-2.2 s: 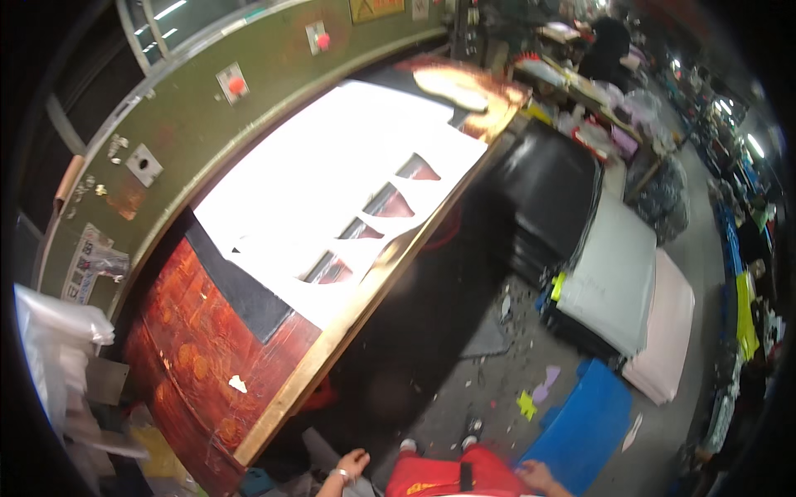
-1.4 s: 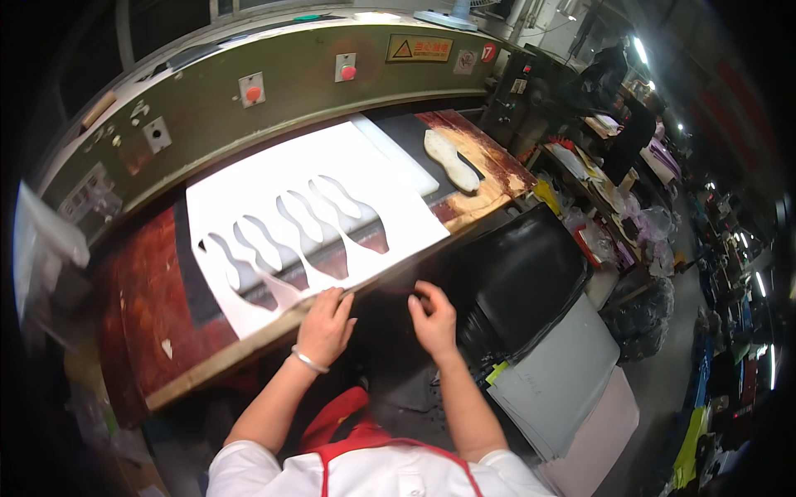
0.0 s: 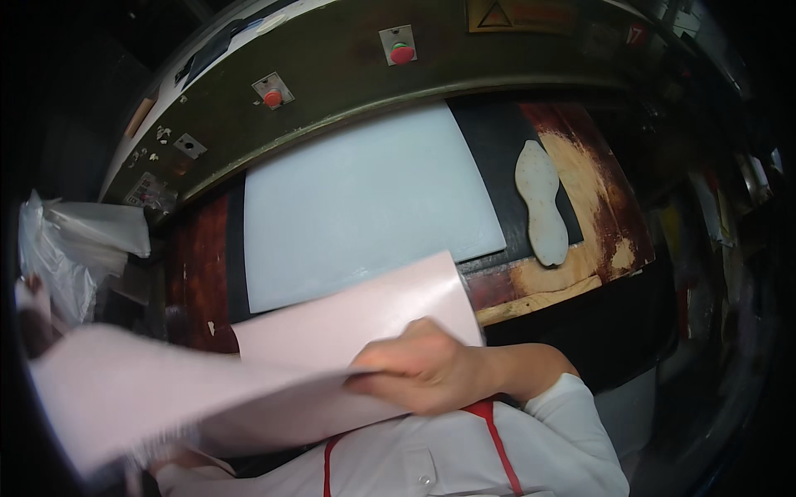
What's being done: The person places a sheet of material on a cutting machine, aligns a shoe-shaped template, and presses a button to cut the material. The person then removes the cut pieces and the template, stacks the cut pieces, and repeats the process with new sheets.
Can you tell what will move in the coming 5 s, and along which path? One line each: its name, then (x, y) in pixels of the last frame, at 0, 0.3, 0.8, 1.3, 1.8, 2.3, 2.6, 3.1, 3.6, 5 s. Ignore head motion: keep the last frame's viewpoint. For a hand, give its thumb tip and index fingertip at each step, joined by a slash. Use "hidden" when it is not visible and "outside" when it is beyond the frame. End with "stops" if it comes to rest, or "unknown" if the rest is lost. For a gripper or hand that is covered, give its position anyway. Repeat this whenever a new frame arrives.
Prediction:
pale pink material sheet: (274, 373) (368, 278) (382, 270) (378, 261) (375, 251) (374, 239) (381, 236) (368, 244) (376, 262) (404, 250)
shoe-shaped cutting template: (541, 203) (541, 203) (541, 203) (541, 203) (541, 203) (541, 203) (562, 225) (431, 284) (271, 290) (282, 253)
red-brown wooden sliding table: (392, 255) (392, 255) (392, 255) (392, 255) (392, 255) (392, 255) (392, 255) (392, 255) (392, 255) (431, 319)
left hand: (40, 278)/(49, 265) (249, 193)/(246, 165) (276, 345)/(275, 350) (244, 274)/(237, 268) (252, 252)/(250, 257) (261, 308)/(251, 304) (256, 311)/(246, 307) (260, 320)/(255, 314) (282, 328)/(272, 315) (258, 308)/(250, 296)
right hand: (369, 389)/(370, 386) (505, 296)/(503, 294) (523, 318)/(527, 305) (511, 183)/(524, 165) (492, 195)/(511, 192) (507, 240)/(521, 228) (546, 260)/(583, 248) (487, 309)/(486, 269) (284, 265)/(271, 270) (584, 292)/(611, 264)

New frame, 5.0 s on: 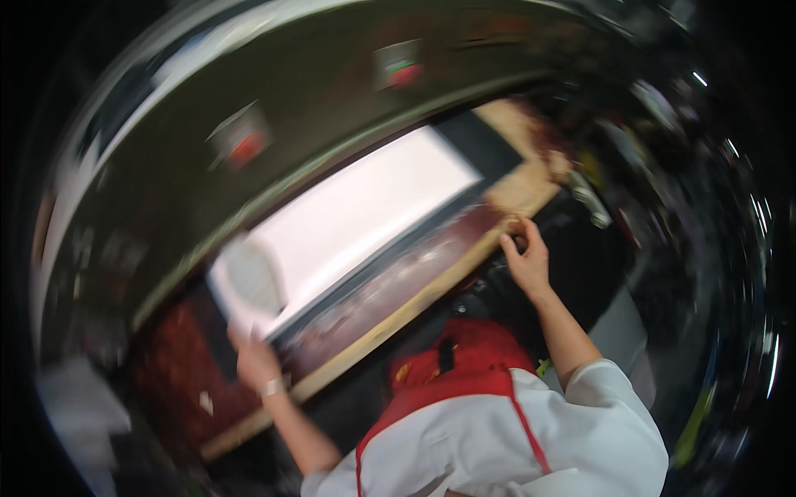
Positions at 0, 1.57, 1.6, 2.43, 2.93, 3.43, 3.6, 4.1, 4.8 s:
pale pink material sheet: (348, 230) (346, 210) (346, 210) (346, 210) (346, 210) (298, 218) (307, 255) (325, 267) (329, 290)
shoe-shaped cutting template: (251, 273) hidden hidden (229, 222) (233, 233) (238, 243) (242, 254) (257, 291) (292, 274)
red-brown wooden sliding table: (373, 273) (401, 208) (401, 208) (401, 208) (299, 223) (259, 273) (282, 302) (316, 317) (336, 329)
left hand: (252, 333)/(233, 326) (343, 278)/(350, 283) (345, 280)/(353, 284) (400, 238)/(375, 219) (301, 285)/(298, 282) (323, 298)/(317, 302) (313, 335)/(314, 333) (266, 348)/(253, 334) (256, 354)/(241, 339)
right hand: (503, 236)/(516, 216) (628, 78)/(632, 73) (622, 80)/(626, 76) (455, 56)/(459, 63) (426, 194)/(424, 178) (407, 220)/(408, 204) (337, 273)/(332, 229) (302, 338)/(289, 271) (340, 272)/(357, 214)

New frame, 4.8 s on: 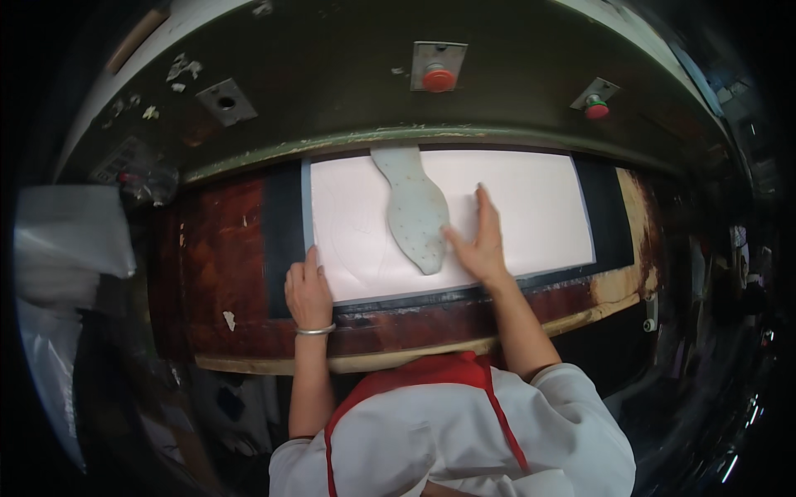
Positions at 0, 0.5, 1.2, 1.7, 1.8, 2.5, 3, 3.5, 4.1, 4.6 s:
pale pink material sheet: (454, 217) (432, 164) (424, 29) stops
shoe-shaped cutting template: (410, 205) (401, 171) (388, 123) (372, 169) (374, 179) (469, 171) hidden hidden (426, 16) (481, 3)
red-brown wooden sliding table: (429, 267) (447, 194) (545, 196) (543, 260) (466, 248) (466, 248) (466, 131) (471, 75) (453, 57) (434, 44)
left hand: (319, 272)/(314, 249) (308, 242)/(308, 243) (312, 222)/(311, 220) (284, 324)/(292, 322) (298, 353)/(303, 354) (302, 348)/(306, 351) (236, 175)/(240, 180) (231, 97)/(231, 109) (263, 154)/(268, 166) (295, 158)/(294, 167)
right hand: (446, 232)/(484, 189) (559, 90)/(616, 101) (451, 203)/(455, 211) (353, 238)/(381, 173) (373, 253)/(396, 189) (471, 225)/(525, 165) (516, 7)/(586, 15) (442, 63)/(449, 69) (419, 60)/(447, 25) (503, 51)/(523, 15)

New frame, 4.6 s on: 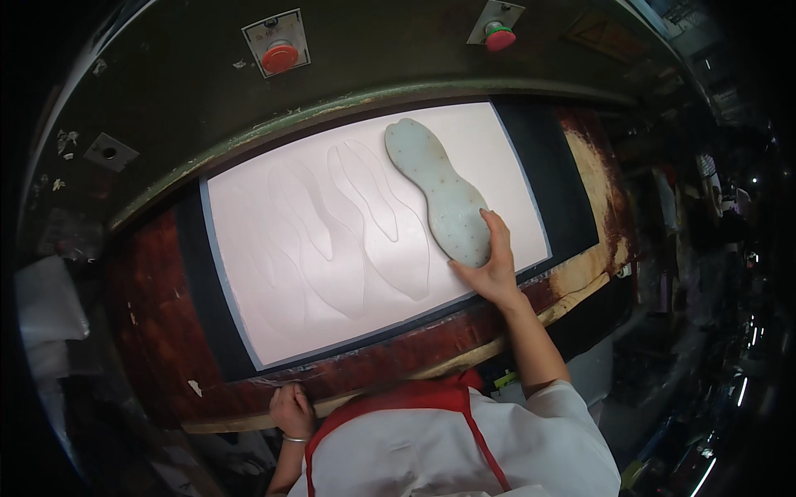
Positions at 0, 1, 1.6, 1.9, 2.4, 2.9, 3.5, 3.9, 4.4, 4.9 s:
pale pink material sheet: (373, 230) (373, 230) (306, 105) (290, 90) (293, 96) (305, 90) (297, 55) (308, 28) (308, 28) (296, 64)
shoe-shaped cutting template: (439, 193) hidden (369, 69) (388, 68) (392, 90) (415, 83) (422, 102) (427, 94) (433, 82) (441, 68)
red-brown wooden sliding table: (386, 273) (372, 294) (272, 170) (244, 160) (326, 181) (326, 181) (327, 185) (317, 167) (325, 140) (325, 177)
left hand: (298, 388)/(299, 392) (216, 309)/(220, 320) (227, 163)/(227, 172) (211, 160)/(209, 164) (188, 187)/(190, 201) (173, 205)/(172, 212) (160, 185)/(159, 178) (174, 120)/(176, 126) (184, 130)/(186, 144) (161, 187)/(155, 180)
right hand: (459, 261)/(489, 209) (495, 155)/(570, 142) (421, 136)/(427, 135) (394, 85)/(414, 74) (394, 141)/(430, 113) (413, 136)/(451, 103) (424, 21)/(490, 16) (415, 18)/(481, 7) (392, 118)/(399, 114) (439, 110)/(473, 80)

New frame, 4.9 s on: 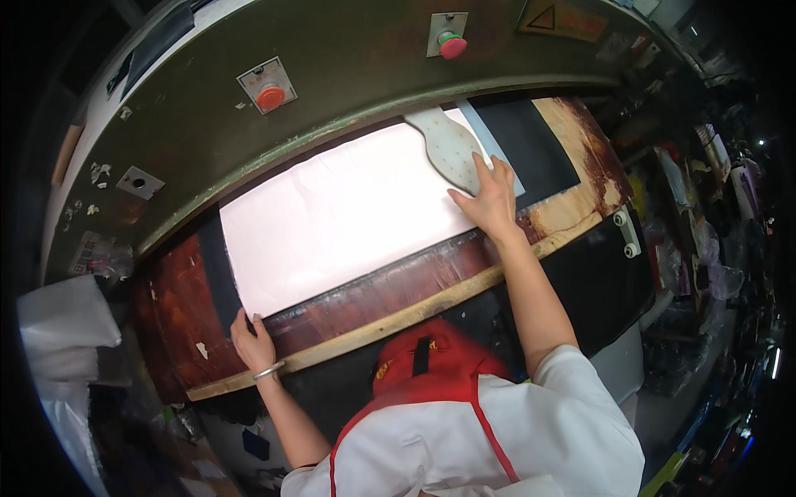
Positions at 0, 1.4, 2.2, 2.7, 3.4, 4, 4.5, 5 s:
pale pink material sheet: (354, 214) (423, 265) (414, 282) (417, 290) (403, 288) (416, 289) (406, 306) (407, 304)
shoe-shaped cutting template: (448, 149) (575, 233) stops
red-brown wooden sliding table: (379, 255) (397, 267) stops
bunch of pink shoe-shaped cut pieces: hidden (505, 254) (463, 247) (404, 296) (394, 281) (254, 237) (412, 342) (335, 314)
left hand: (252, 317)/(240, 312) (520, 287)/(521, 262) (432, 222)/(434, 227) (417, 320)/(414, 303) (350, 287)/(359, 263) (186, 245)/(204, 234) (445, 382)/(449, 365) (280, 319)/(285, 297)
right hand: (460, 191)/(479, 159) (548, 290)/(528, 248) (481, 255)/(484, 256) (508, 311)/(510, 321) (501, 306)/(509, 315) (471, 289)/(467, 300) (468, 319)/(468, 360) (458, 357)/(470, 355)

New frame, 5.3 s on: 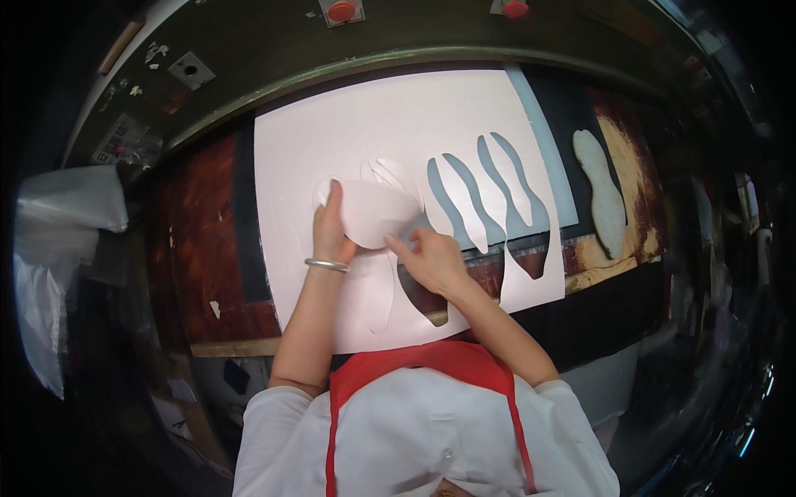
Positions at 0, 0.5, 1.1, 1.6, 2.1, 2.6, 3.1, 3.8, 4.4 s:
pale pink material sheet: (404, 211) (398, 212) (384, 212) (410, 205) (419, 184) (416, 190) (375, 187) (367, 190) (403, 196)
bunch of pink shoe-shaped cut pieces: (371, 209) (178, 123) (322, 238) (314, 226) (284, 225) (256, 224) (231, 223) (194, 197) (198, 255)
left hand: (331, 184)/(351, 184) (172, 157)/(187, 139) (336, 268)/(338, 253) (284, 213)/(299, 208) (335, 239)/(339, 220) (296, 298)/(299, 282) (199, 222)/(209, 214) (149, 202)/(153, 198) (236, 289)/(226, 269)
right hand: (397, 241)/(416, 245) (411, 257)/(419, 280) (411, 284)/(405, 317) (321, 243)/(336, 247) (325, 221)/(326, 243) (321, 245)/(320, 284) (325, 298)/(338, 291) (315, 243)/(333, 243) (549, 237)/(564, 229)

